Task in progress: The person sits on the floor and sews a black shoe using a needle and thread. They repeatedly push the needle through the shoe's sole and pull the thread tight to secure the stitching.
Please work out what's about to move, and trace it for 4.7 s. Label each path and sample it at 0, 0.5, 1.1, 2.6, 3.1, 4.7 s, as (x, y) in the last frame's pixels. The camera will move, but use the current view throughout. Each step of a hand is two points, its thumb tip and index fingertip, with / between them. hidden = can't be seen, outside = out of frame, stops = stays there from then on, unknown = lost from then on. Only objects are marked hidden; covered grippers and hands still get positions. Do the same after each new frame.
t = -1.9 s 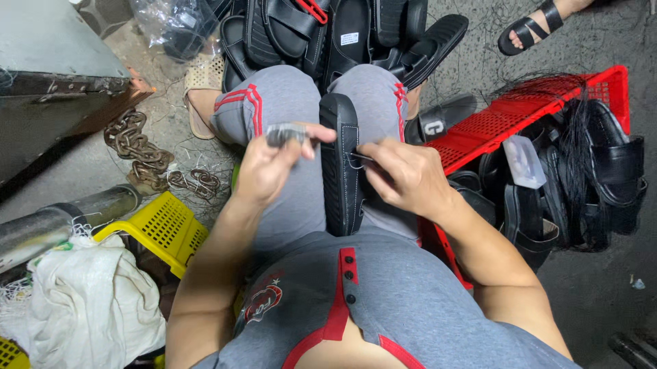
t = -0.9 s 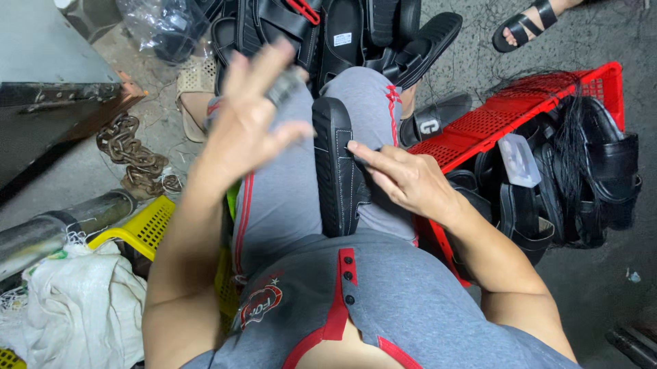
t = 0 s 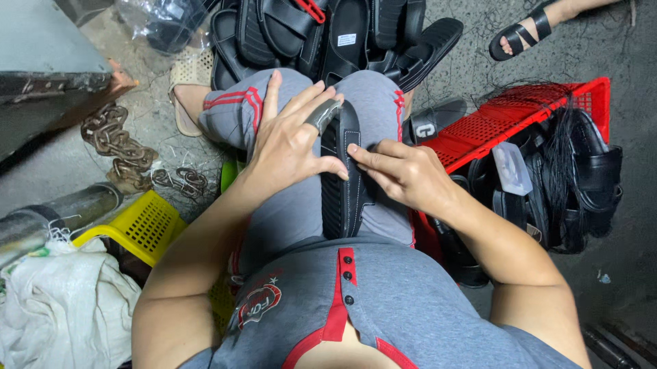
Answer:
wooden-handled sewing awl: (374, 162) (368, 166) (379, 162) (401, 199) (378, 185) (386, 164)
dark sewing thread: (331, 170) (330, 177) (335, 161) (361, 178) (358, 176) (358, 161)
left hand: (347, 180)/(339, 98) (323, 191)/(325, 188) (327, 159)/(322, 155) (326, 185)/(319, 174) (349, 187)/(337, 148) outside/(283, 31)
right hand: (366, 169)/(351, 148) (364, 175)/(349, 160) (380, 173)/(358, 156) (403, 208)/(393, 201) (371, 193)/(369, 181) (378, 168)/(370, 139)

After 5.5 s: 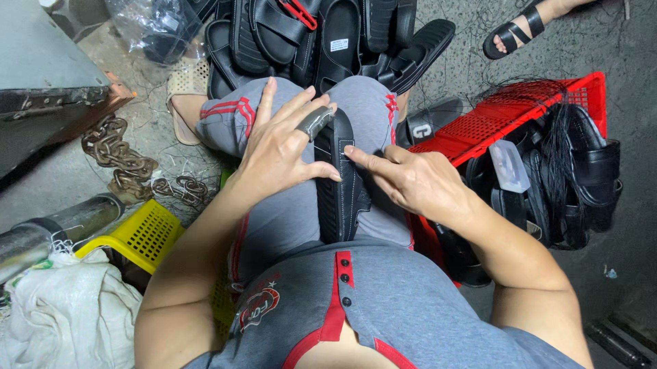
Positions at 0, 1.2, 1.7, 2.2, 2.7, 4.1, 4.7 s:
wooden-handled sewing awl: (374, 161) (364, 158) (392, 180) (383, 176) (403, 177) (372, 162) (374, 156)
dark sewing thread: hidden (325, 155) (356, 161) (364, 169) (366, 184) (330, 148) (327, 153)
left hand: (341, 182)/(334, 107) (320, 155)/(320, 152) (317, 141)/(302, 150) (353, 173)/(328, 188) (335, 185)/(304, 197) (288, 102)/(255, 90) (345, 174)/(337, 106)
right hand: (375, 176)/(351, 150) (366, 167)/(343, 157) (411, 188)/(384, 167) (386, 183)/(374, 168) (410, 175)/(399, 163) (371, 171)/(354, 147) (381, 164)/(352, 144)

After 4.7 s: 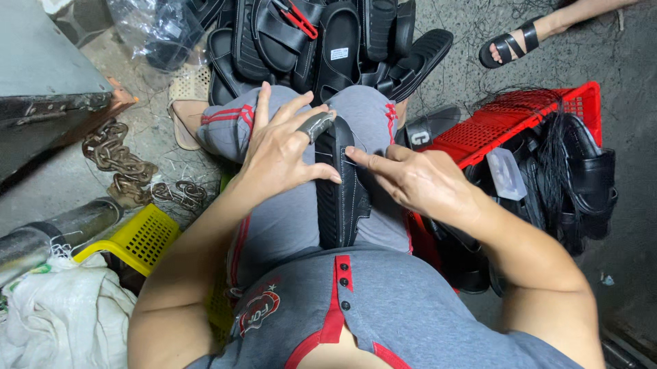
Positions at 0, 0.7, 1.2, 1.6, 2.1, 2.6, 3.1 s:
wooden-handled sewing awl: (372, 164) (360, 159) (360, 158) (408, 159) (390, 176) (369, 176) (368, 170)
dark sewing thread: (325, 161) (321, 166) (323, 159) (353, 151) (363, 165) (351, 167) (345, 166)
left hand: (342, 181)/(335, 114) (316, 177)/(307, 174) (313, 154)/(319, 153) (325, 153)/(314, 159) (348, 171)/(318, 190) (334, 189)/(312, 197) (329, 187)/(304, 202)
right hand: (378, 172)/(350, 152) (353, 169)/(339, 156) (358, 168)/(343, 158) (423, 168)/(395, 151) (394, 185)/(380, 170) (376, 183)/(363, 172) (376, 181)/(366, 169)

